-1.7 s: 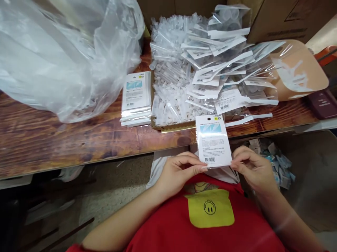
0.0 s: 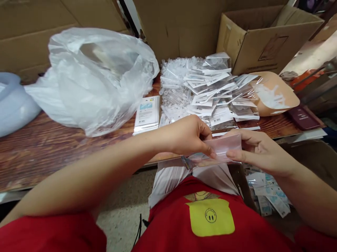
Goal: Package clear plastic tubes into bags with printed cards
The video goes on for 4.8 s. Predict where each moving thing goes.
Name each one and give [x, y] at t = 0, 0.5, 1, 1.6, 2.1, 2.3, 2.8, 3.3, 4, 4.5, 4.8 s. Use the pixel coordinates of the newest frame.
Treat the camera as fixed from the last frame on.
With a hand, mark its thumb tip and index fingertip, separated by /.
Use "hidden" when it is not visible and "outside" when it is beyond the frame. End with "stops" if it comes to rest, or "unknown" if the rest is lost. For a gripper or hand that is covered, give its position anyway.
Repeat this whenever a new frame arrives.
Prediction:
clear bag with printed card: [219, 149] [210, 144] [219, 123] outside [252, 19] [252, 19] [243, 20] hidden hidden hidden hidden
clear bag with printed card: [217, 63] [217, 63] [217, 63] [217, 63] [216, 61] [214, 59] [217, 60] [214, 52] [219, 86] [229, 110] [224, 94]
left hand: [215, 157]/[207, 153] [215, 149]/[213, 137] [217, 132]/[211, 119] [217, 69]/[212, 52] [199, 71]/[204, 63] [199, 67]/[205, 60] [206, 61]/[209, 64] [199, 46]/[204, 46] outside/[197, 23] [224, 19]/[206, 45] [223, 39]/[215, 41]
right hand: [222, 155]/[217, 147] [228, 167]/[214, 161] [219, 120]/[224, 119] outside [232, 54]/[227, 58] [226, 58]/[224, 61] [246, 29]/[252, 26] [226, 52]/[221, 49] outside/[230, 37] outside/[234, 69] outside/[240, 66]

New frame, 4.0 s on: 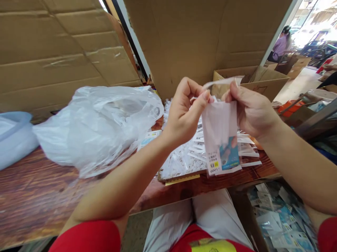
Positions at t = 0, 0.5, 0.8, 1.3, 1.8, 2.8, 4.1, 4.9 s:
clear bag with printed card: [221, 134] [241, 167] [234, 151] [237, 152] [229, 137] [224, 103] [212, 113] [235, 143]
left hand: [218, 89]/[202, 98] [226, 114]/[212, 120] [225, 120]/[218, 117] [221, 108]/[210, 113] [206, 135]/[208, 136] [227, 132]/[217, 138] [218, 132]/[204, 136] [210, 168]/[206, 146]
right hand: [230, 80]/[226, 101] [246, 79]/[233, 127] [254, 103]/[239, 129] [236, 106]/[231, 112] [241, 128]/[234, 132] [238, 141]/[232, 140] unknown

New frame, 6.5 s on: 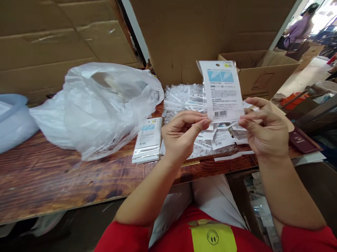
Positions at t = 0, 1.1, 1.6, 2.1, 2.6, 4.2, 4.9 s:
clear bag with printed card: [222, 92] [210, 78] [204, 84] [213, 93] [214, 115] hidden hidden
left hand: [213, 120]/[205, 123] [205, 109]/[194, 119] [204, 105]/[191, 118] unknown
right hand: [237, 122]/[245, 117] [225, 105]/[234, 108] [213, 107]/[207, 94] [214, 101]/[215, 89] [222, 109]/[217, 97] [236, 56]/[240, 65] [210, 97]/[209, 96]

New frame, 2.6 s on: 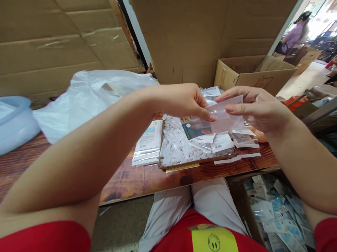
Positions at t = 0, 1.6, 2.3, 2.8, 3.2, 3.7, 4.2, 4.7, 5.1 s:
clear bag with printed card: hidden [212, 100] [209, 99] [209, 103] [211, 107] [210, 109] [212, 116] [219, 114] [214, 117]
left hand: [211, 120]/[201, 113] [198, 104]/[197, 103] [203, 96]/[200, 97] [209, 103]/[205, 102] [209, 103]/[208, 104] [209, 104]/[208, 105] [211, 110]/[209, 113] [215, 109]/[216, 112] [203, 113]/[200, 114]
right hand: [221, 113]/[217, 101] [235, 62]/[239, 70] [210, 100]/[209, 99] [207, 105]/[209, 104] [208, 109]/[210, 105] [207, 113]/[211, 107] [212, 117]/[216, 116] [234, 111]/[246, 110] [262, 117]/[269, 118]

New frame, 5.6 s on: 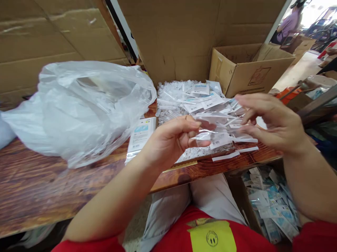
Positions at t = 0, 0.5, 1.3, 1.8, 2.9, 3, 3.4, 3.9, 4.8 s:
clear bag with printed card: [217, 125] [214, 136] [228, 241] [222, 223] [209, 166] [209, 167] [207, 163] stops
left hand: [200, 128]/[193, 132] [202, 120]/[192, 115] [208, 225]/[214, 221] [213, 204]/[218, 199] [204, 195]/[202, 193] [205, 196]/[203, 196] [203, 190]/[199, 192] [204, 187]/[198, 189] [206, 189]/[195, 194]
right hand: [240, 126]/[238, 108] [228, 120]/[228, 110] [238, 229]/[231, 218] [229, 204]/[224, 203] [221, 190]/[226, 188] [222, 191]/[226, 190] [220, 185]/[225, 186] [219, 182]/[225, 182] [212, 190]/[216, 184]

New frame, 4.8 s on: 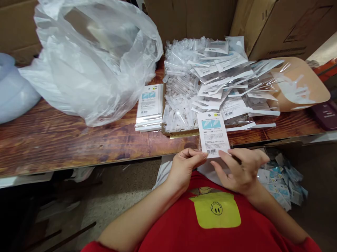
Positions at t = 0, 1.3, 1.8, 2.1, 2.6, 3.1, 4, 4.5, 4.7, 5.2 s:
clear bag with printed card: [213, 134] [224, 153] [214, 132] [228, 121] outside outside stops
clear bag with printed card: [216, 48] [216, 48] [216, 48] [216, 48] [216, 48] [208, 54] [208, 55] [216, 53] [219, 55] [225, 62]
left hand: [211, 154]/[199, 159] [228, 154]/[214, 143] [219, 140]/[215, 127] [228, 117]/[223, 113] [205, 80]/[201, 71] [205, 58]/[200, 57] [207, 60]/[200, 56] [216, 70]/[210, 69] [218, 73]/[214, 73] [222, 72]/[217, 75]
right hand: [216, 157]/[222, 151] [235, 138]/[229, 137] [230, 169]/[230, 140] [237, 109]/[237, 118] outside [210, 61]/[209, 58] [203, 67]/[208, 62] [216, 79]/[218, 76] [222, 80]/[220, 80] [237, 68]/[242, 67]

